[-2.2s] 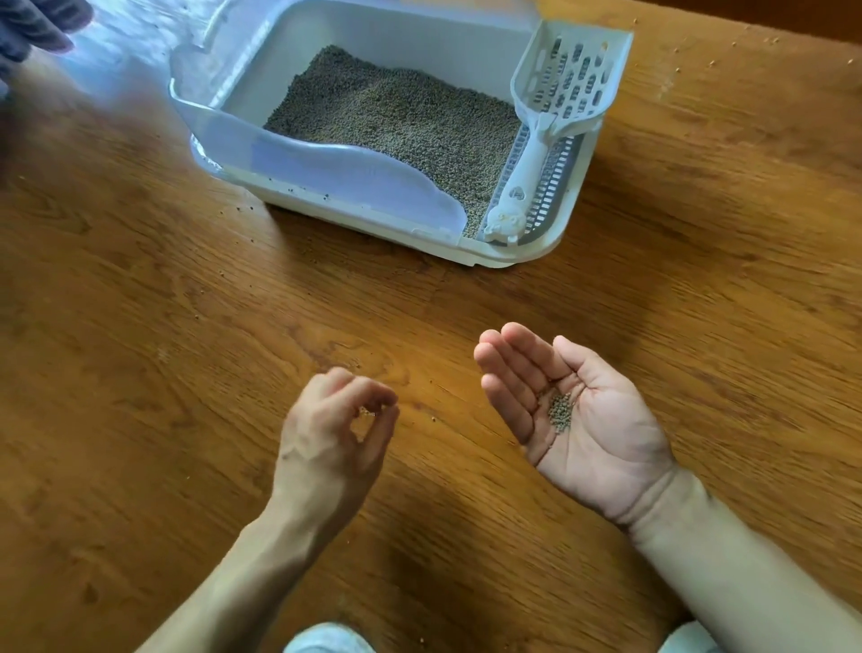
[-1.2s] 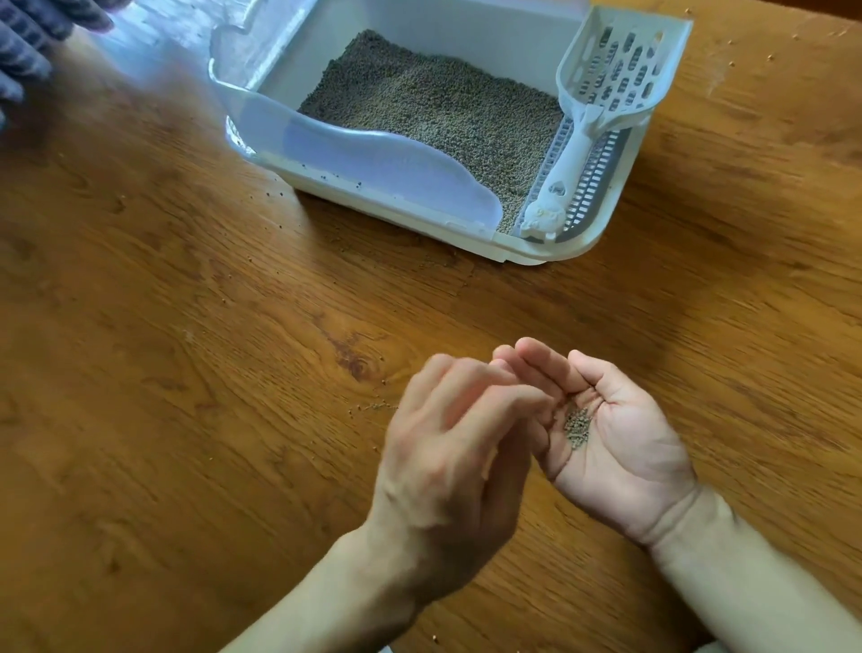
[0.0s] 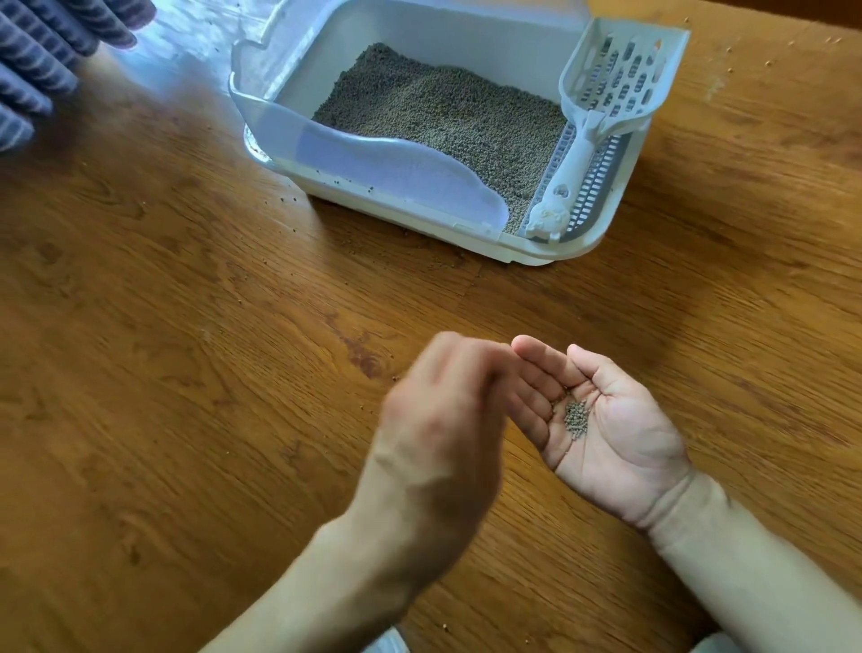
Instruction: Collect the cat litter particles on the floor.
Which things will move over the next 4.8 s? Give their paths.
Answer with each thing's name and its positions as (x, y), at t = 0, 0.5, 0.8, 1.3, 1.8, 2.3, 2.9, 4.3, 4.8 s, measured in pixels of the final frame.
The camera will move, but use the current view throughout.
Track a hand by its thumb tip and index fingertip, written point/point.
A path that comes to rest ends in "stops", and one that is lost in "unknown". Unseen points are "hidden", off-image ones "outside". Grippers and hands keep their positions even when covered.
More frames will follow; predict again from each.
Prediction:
small pile of grey cat litter granules: (576, 417) (572, 418) (569, 419) (565, 420) (568, 423) (562, 420) (556, 417) (513, 419) (492, 431)

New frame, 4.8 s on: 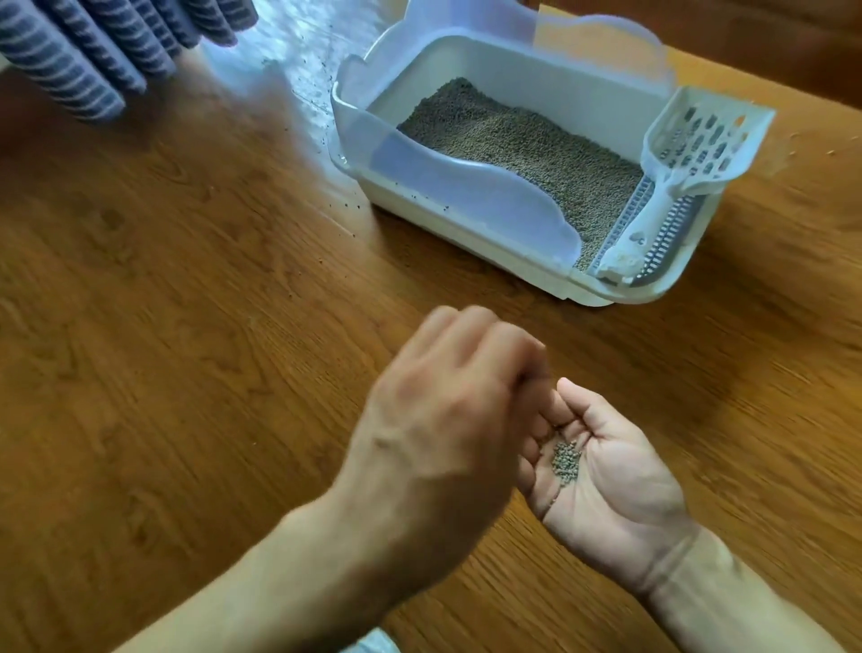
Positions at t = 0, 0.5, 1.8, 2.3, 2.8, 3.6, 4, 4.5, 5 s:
small pile of grey cat litter granules: (566, 460) (585, 458) (583, 450) (597, 436) (599, 387) (590, 398) (607, 407) (593, 419) (576, 433)
left hand: (527, 364)/(523, 376) (453, 367)/(452, 363) (410, 439)/(404, 449) (527, 377)/(536, 371) (419, 421)/(416, 403) (427, 361)/(419, 363) (429, 347)/(424, 355) (604, 381)/(600, 395) (416, 382)/(416, 383)
right hand: (562, 369)/(522, 387) (569, 380)/(506, 374) (576, 384)/(521, 378) (586, 364)/(525, 357) (583, 331)/(512, 324) (573, 345)/(508, 336) (596, 354)/(530, 342) (566, 367)/(504, 373) (568, 366)/(515, 362)

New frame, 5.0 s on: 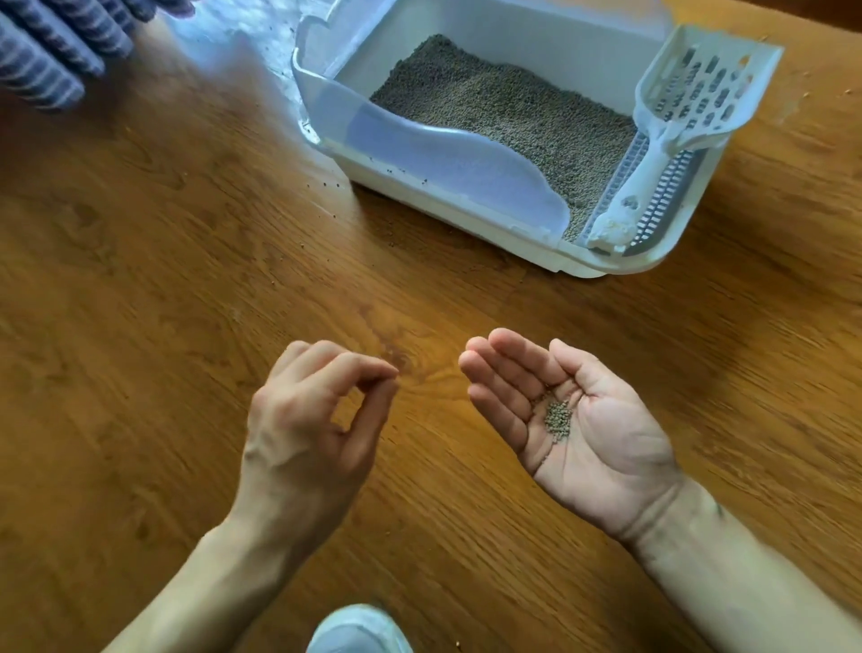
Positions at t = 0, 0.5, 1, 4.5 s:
small pile of grey cat litter granules: (558, 419) (489, 432) (494, 437) (673, 408)
left hand: (388, 376)/(389, 377) (319, 473)/(314, 462) (321, 439)/(318, 438) (701, 431)/(735, 338)
right hand: (549, 348)/(491, 349) (480, 358)/(420, 368) (482, 360)/(421, 368) (671, 309)/(598, 301)

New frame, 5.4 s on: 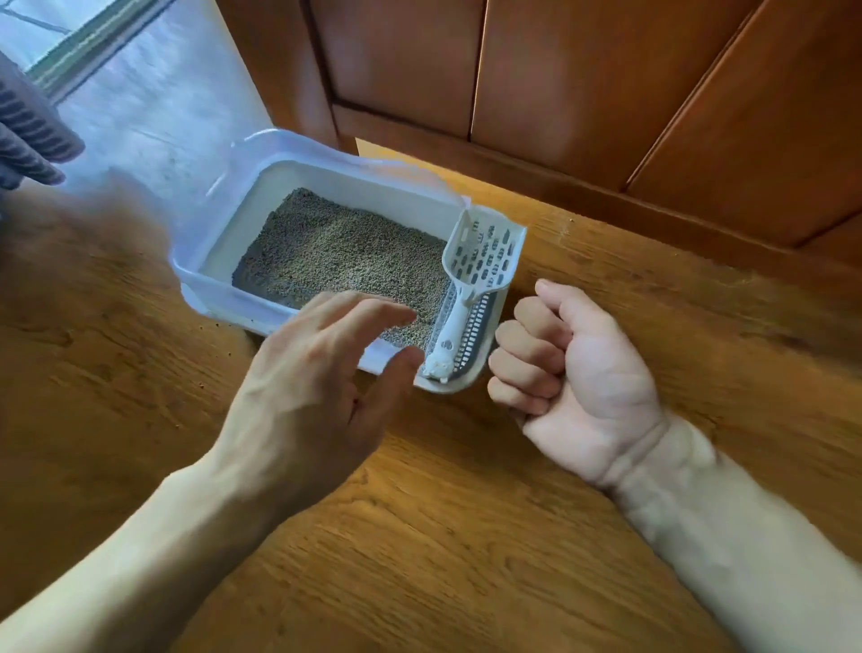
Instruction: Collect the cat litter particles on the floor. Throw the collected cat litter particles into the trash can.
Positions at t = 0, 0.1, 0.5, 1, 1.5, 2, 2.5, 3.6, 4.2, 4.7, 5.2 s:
left hand: (414, 347)/(405, 317) (448, 273)/(436, 251) unknown
right hand: (534, 286)/(578, 336) (605, 179)/(679, 247) unknown

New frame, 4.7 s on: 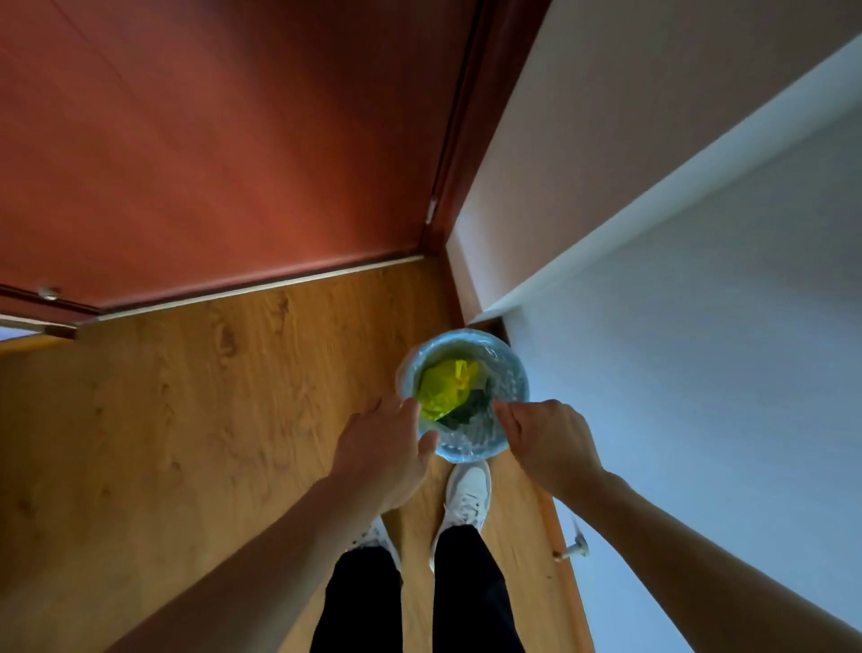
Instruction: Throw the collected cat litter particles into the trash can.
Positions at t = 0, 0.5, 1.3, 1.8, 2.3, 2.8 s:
left hand: (439, 427)/(421, 407) (449, 410)/(433, 396) (445, 402)/(432, 391) (444, 409)/(430, 397) (442, 406)/(427, 395) (442, 398)/(426, 385)
right hand: (498, 399)/(511, 433) (485, 384)/(493, 417) (471, 434)/(480, 424) (493, 430)/(478, 429) (475, 395)/(489, 415) (476, 444)/(473, 386)

